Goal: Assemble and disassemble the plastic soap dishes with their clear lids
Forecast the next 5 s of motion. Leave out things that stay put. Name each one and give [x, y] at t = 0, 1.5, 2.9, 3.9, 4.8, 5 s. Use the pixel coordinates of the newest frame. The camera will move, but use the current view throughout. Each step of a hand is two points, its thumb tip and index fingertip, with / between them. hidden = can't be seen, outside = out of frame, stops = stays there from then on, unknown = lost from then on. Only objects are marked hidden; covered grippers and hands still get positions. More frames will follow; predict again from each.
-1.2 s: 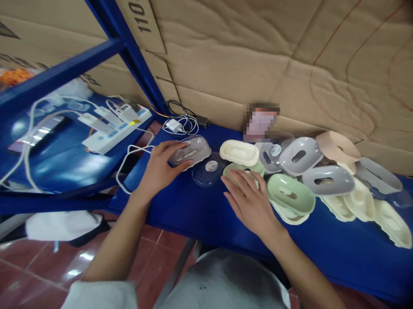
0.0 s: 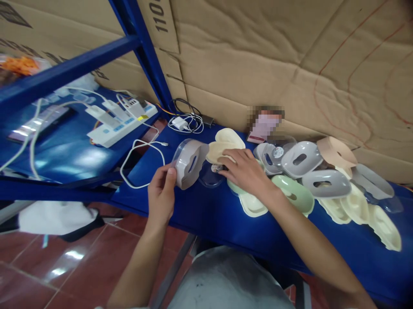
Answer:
grey slotted soap dish: [192, 166] [234, 153] stops
cream soap tray: [219, 153] [218, 138] stops
green slotted soap dish: [294, 195] [316, 217] [297, 220] [302, 222] [295, 231] [295, 233]
cream soap tray: [288, 212] [288, 212] [293, 221] [302, 223] [295, 233] [295, 235]
clear lid with sticker: [280, 152] [280, 152] [280, 152] [297, 241] [284, 219] [284, 218]
left hand: [175, 170]/[179, 169] [250, 228]/[259, 223] [284, 233]/[286, 225] [292, 243]/[310, 240] [287, 241]/[300, 228] [287, 241]/[299, 229]
right hand: [222, 166]/[217, 161] [308, 235]/[315, 228] [299, 199]/[291, 186] [330, 267]/[323, 244] [290, 250]/[301, 232] [289, 248]/[303, 232]

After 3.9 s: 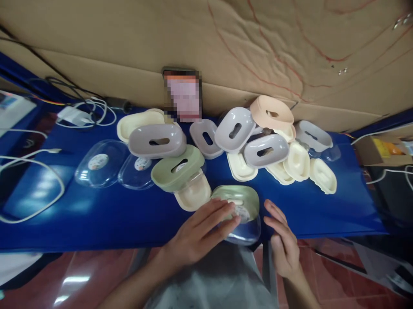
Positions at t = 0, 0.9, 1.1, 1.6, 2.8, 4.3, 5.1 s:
green slotted soap dish: [236, 203] [235, 212] [236, 215] [236, 221] [239, 226] [243, 224] [239, 225]
cream soap tray: [236, 204] [235, 215] [235, 218] [235, 222] [239, 227] [240, 225] [237, 226]
clear lid with sticker: [240, 220] [238, 199] [238, 200] [238, 199] [238, 204] [245, 213] [242, 214]
left hand: [225, 229]/[240, 221] [228, 223]/[239, 208] [229, 223]/[238, 209] [229, 225]/[239, 212] [226, 224]/[238, 212] [228, 229]/[240, 219] [229, 226]/[238, 218]
right hand: [265, 238]/[257, 219] [237, 229]/[242, 210] [236, 227]/[242, 210] [236, 228]/[243, 211] [237, 229]/[242, 211] [250, 225]/[252, 214] [250, 221]/[247, 214]

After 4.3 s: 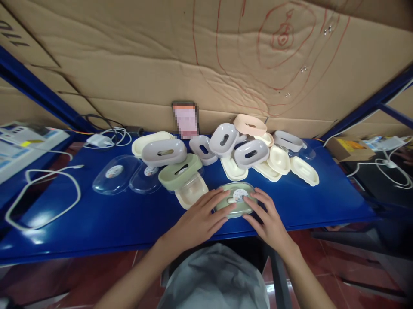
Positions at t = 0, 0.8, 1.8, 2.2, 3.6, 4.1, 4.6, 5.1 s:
green slotted soap dish: [180, 172] [180, 172] [180, 172] [180, 172] [221, 208] [238, 204] [202, 198] [206, 205]
clear lid with sticker: [189, 185] [189, 185] [189, 185] [189, 185] [189, 182] [186, 189] [157, 194] [154, 196]
cream soap tray: [192, 191] [192, 191] [192, 191] [192, 191] [193, 193] [197, 203] [197, 203] [205, 206]
green slotted soap dish: [235, 200] [233, 200] [244, 204] [271, 197] [257, 187] stops
cream soap tray: [233, 201] [230, 201] [243, 204] [269, 198] [255, 188] stops
clear lid with sticker: [237, 197] [235, 197] [248, 201] [275, 195] [260, 184] stops
left hand: [226, 218]/[236, 206] [227, 217]/[234, 206] [194, 215]/[198, 196] [191, 215]/[197, 205] [200, 219]/[202, 197] [174, 209]/[180, 200] [157, 215]/[154, 208] [153, 216]/[150, 209]
right hand: [247, 216]/[244, 199] [246, 214]/[240, 199] [258, 220]/[254, 201] [275, 212]/[279, 194] [225, 227]/[218, 214] [243, 223]/[239, 211] [190, 217]/[197, 200] [212, 225]/[200, 212]

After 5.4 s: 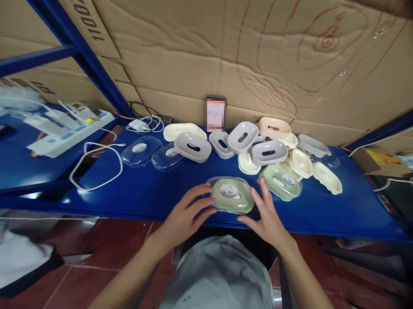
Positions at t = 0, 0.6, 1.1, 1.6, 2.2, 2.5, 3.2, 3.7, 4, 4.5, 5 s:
green slotted soap dish: [233, 196] [236, 192] [238, 197] [330, 218] [338, 207] stops
clear lid with sticker: [229, 192] [238, 189] [240, 194] [335, 216] [343, 205] stops
cream soap tray: [232, 197] [236, 195] [237, 199] [329, 220] [337, 208] stops
grey slotted soap dish: [192, 147] [192, 147] [192, 147] [192, 147] [201, 160] [200, 159] [249, 198] [255, 196] [237, 200] stops
cream soap tray: [177, 132] [177, 132] [177, 132] [177, 132] [177, 132] [177, 132] [180, 135] [235, 205] [237, 201] stops
clear lid with sticker: [168, 155] [168, 155] [168, 155] [171, 158] [203, 177] [201, 175] [201, 175] [201, 175] [201, 175] [205, 174] [239, 194]
left hand: [209, 208]/[214, 202] [224, 204]/[232, 188] [217, 204]/[222, 186] [166, 173]/[161, 157] [191, 188]/[188, 177] [179, 171]/[184, 163] [175, 145]/[176, 142] [222, 216]/[231, 210] [226, 219]/[231, 204] [204, 189]/[206, 168] [232, 214]/[243, 190]
right hand: [241, 215]/[248, 189] [245, 210]/[241, 191] [247, 216]/[240, 200] [330, 237]/[339, 218] [240, 202]/[234, 183] [211, 175]/[208, 158] [256, 219]/[257, 211] [262, 217]/[258, 206] [250, 222]/[236, 212] [247, 217]/[239, 202] [248, 212]/[246, 191]

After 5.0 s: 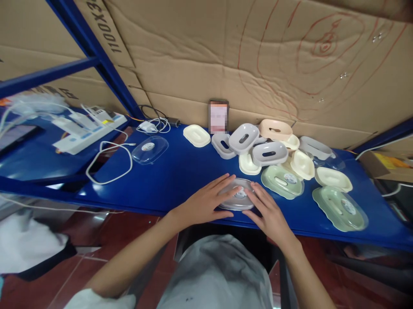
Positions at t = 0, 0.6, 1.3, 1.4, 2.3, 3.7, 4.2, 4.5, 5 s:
cream soap tray: [197, 136] [197, 136] [195, 136] [195, 136] [218, 203] [224, 195] [225, 195] [225, 198] [222, 197]
grey slotted soap dish: [237, 195] [188, 165] [181, 162] stops
clear lid with sticker: [150, 149] [150, 149] [150, 149] [150, 149] [150, 149] [153, 142] [221, 180] [226, 190] [222, 190]
cream soap tray: [237, 197] [188, 166] [182, 163] stops
clear lid with sticker: [237, 191] [187, 162] [181, 158] stops
grey slotted soap dish: [244, 138] [244, 138] [223, 157] [226, 165] [240, 196] [225, 194] [226, 194] [226, 196] [222, 195]
left hand: [231, 211]/[242, 188] [185, 176]/[189, 158] [186, 141]/[190, 138] [188, 141]/[191, 139] [214, 212]/[219, 195] [153, 149]/[151, 142] [208, 194]/[220, 188] [218, 207]/[229, 196] [214, 204]/[219, 189]
right hand: [247, 210]/[245, 189] [242, 200]/[237, 182] [233, 162]/[231, 161] [243, 165]/[239, 165] [252, 215]/[248, 209] [235, 212]/[233, 197] [236, 211]/[246, 188] [237, 212]/[234, 193] [234, 211]/[228, 193]

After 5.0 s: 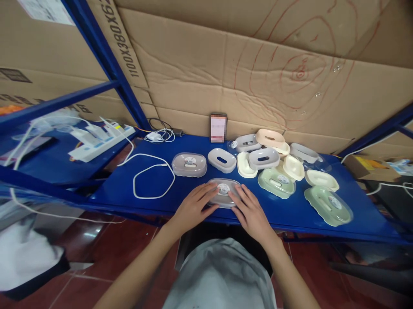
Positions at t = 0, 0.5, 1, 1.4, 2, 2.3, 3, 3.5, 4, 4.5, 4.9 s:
cream soap tray: [223, 197] [187, 171] [183, 165] stops
clear lid with sticker: [223, 191] [185, 166] [182, 160] stops
grey slotted soap dish: [222, 160] [221, 158] [217, 174] [231, 179] [223, 185] [209, 183] [209, 189] [217, 196] [222, 200] [220, 197] [206, 188]
grey slotted soap dish: [223, 195] [187, 171] [182, 165] stops
grey slotted soap dish: [264, 159] [264, 159] [264, 159] [264, 159] [264, 159] [235, 163] [244, 165] stops
cream soap tray: [247, 165] [247, 165] [242, 168] [234, 186] [223, 184] [209, 183] [207, 188] [216, 196] [222, 201] [220, 197] [206, 187]
clear lid with sticker: [236, 144] [236, 144] [236, 144] [236, 144] [236, 144] [236, 144] [216, 165] [216, 190] [224, 196] [221, 191] [204, 181]
left hand: [216, 203]/[221, 188] [180, 179]/[183, 167] [212, 189]/[215, 183] [223, 194]/[228, 187] [214, 199]/[220, 194] [204, 198]/[207, 193] [203, 204]/[205, 186] [210, 212]/[213, 186] [210, 213]/[215, 186] [211, 209]/[213, 185] [199, 202]/[197, 180]
right hand: [234, 209]/[228, 192] [226, 178]/[224, 166] [239, 187]/[241, 181] [242, 202]/[242, 184] [249, 186]/[241, 173] [233, 161]/[234, 151] [229, 181]/[228, 165] [223, 214]/[217, 193] [224, 218]/[219, 198] [227, 213]/[219, 193] [221, 147]/[218, 139]

